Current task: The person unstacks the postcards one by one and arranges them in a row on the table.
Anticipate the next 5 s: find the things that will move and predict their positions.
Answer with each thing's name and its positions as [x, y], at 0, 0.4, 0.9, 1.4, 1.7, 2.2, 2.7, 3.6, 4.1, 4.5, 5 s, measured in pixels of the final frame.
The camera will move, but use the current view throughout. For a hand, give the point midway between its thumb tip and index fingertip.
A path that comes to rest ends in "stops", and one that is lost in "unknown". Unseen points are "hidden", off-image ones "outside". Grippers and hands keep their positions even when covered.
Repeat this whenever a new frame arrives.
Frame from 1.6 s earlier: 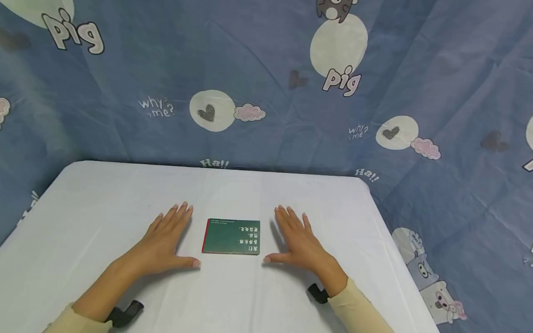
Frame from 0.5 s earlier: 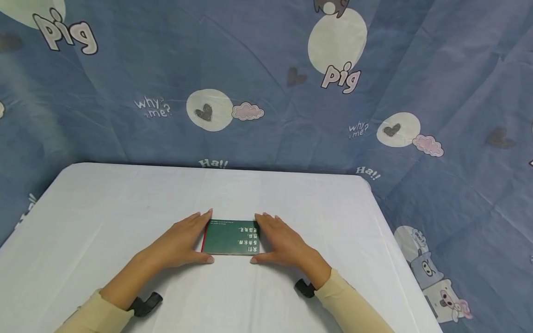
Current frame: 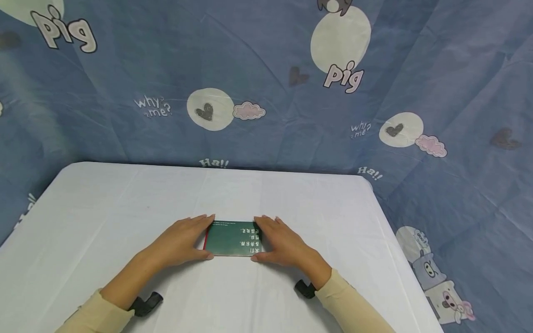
green postcard with small white text: [233, 239] [234, 238] [234, 238] [234, 235] [233, 230] [237, 221] [240, 218] [237, 200] [237, 195] stops
left hand: [206, 236] [207, 236] [207, 235] [207, 234] [207, 229] [211, 220] [214, 217] [212, 200] [212, 195] stops
right hand: [246, 237] [246, 237] [247, 237] [248, 233] [248, 229] [250, 224] [250, 219] [246, 203] [244, 196] stops

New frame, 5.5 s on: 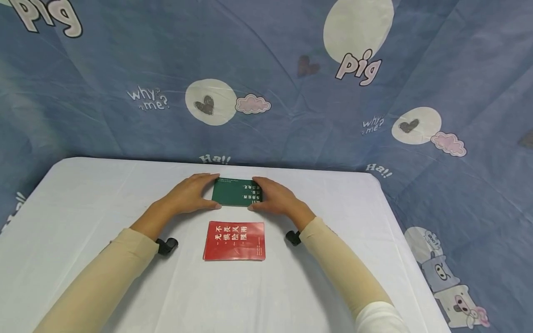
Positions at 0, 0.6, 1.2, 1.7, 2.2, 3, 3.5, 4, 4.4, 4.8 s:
left hand: [211, 190] [213, 192] [213, 191] [215, 196] [218, 203] [218, 221] [216, 231] [214, 240] stops

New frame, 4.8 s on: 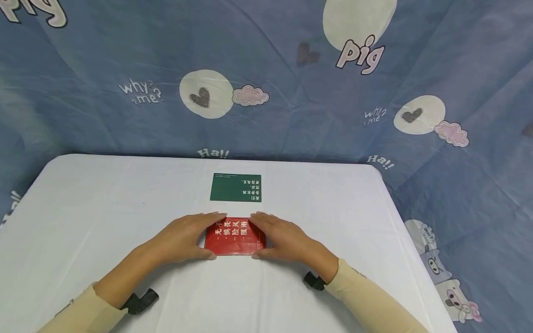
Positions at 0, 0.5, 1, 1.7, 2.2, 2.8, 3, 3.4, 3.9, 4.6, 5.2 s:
red postcard with sideways white text: [235, 236] [236, 236] [235, 236] [235, 236] [235, 234] [240, 226] [244, 223] [256, 214] [270, 203] [281, 185] [283, 185]
left hand: [213, 236] [214, 236] [214, 236] [213, 234] [212, 233] [221, 226] [224, 222] [235, 213] [248, 203] [263, 184] [266, 185]
right hand: [244, 235] [243, 235] [244, 236] [244, 234] [242, 235] [250, 225] [254, 221] [264, 213] [274, 203] [285, 184] [287, 185]

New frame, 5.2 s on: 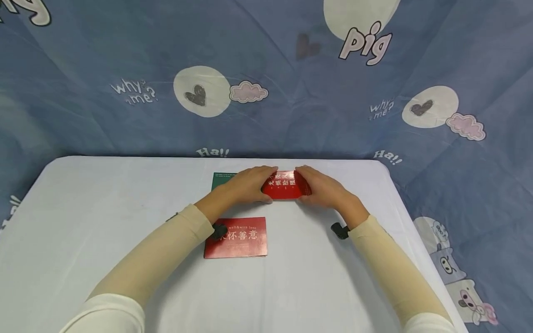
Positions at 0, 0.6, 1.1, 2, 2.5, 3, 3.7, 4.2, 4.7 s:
left hand: [267, 185] [268, 185] [269, 186] [268, 184] [263, 186] [247, 199] [215, 236] [210, 236] [210, 236]
right hand: [289, 184] [290, 185] [291, 186] [289, 186] [281, 187] [268, 198] [251, 235] unknown

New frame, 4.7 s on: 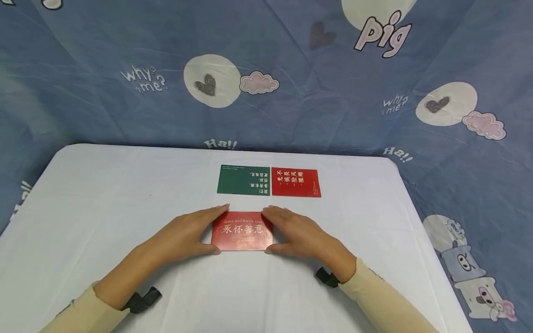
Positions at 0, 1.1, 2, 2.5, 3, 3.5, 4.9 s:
red postcard with four large characters in a line: [242, 231] [234, 218] [218, 195] [210, 185] [201, 176] [193, 174] [190, 175]
left hand: [217, 228] [206, 218] [191, 196] [185, 186] [180, 177] [175, 173] [171, 174]
right hand: [257, 231] [250, 219] [234, 196] [226, 184] [216, 177] [205, 175] [202, 176]

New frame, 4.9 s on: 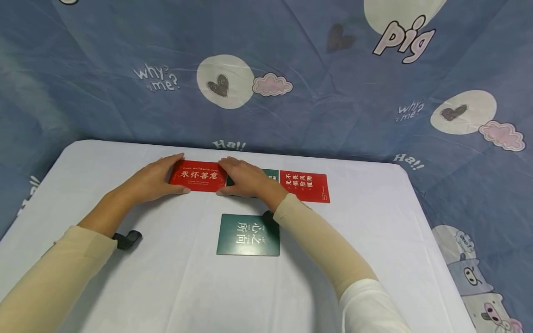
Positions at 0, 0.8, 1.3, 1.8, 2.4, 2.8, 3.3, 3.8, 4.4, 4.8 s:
left hand: [179, 174] [197, 175] [213, 187] [226, 218] [226, 233] stops
right hand: [211, 178] [217, 183] [227, 194] [239, 222] [254, 236] [256, 237] [257, 235] stops

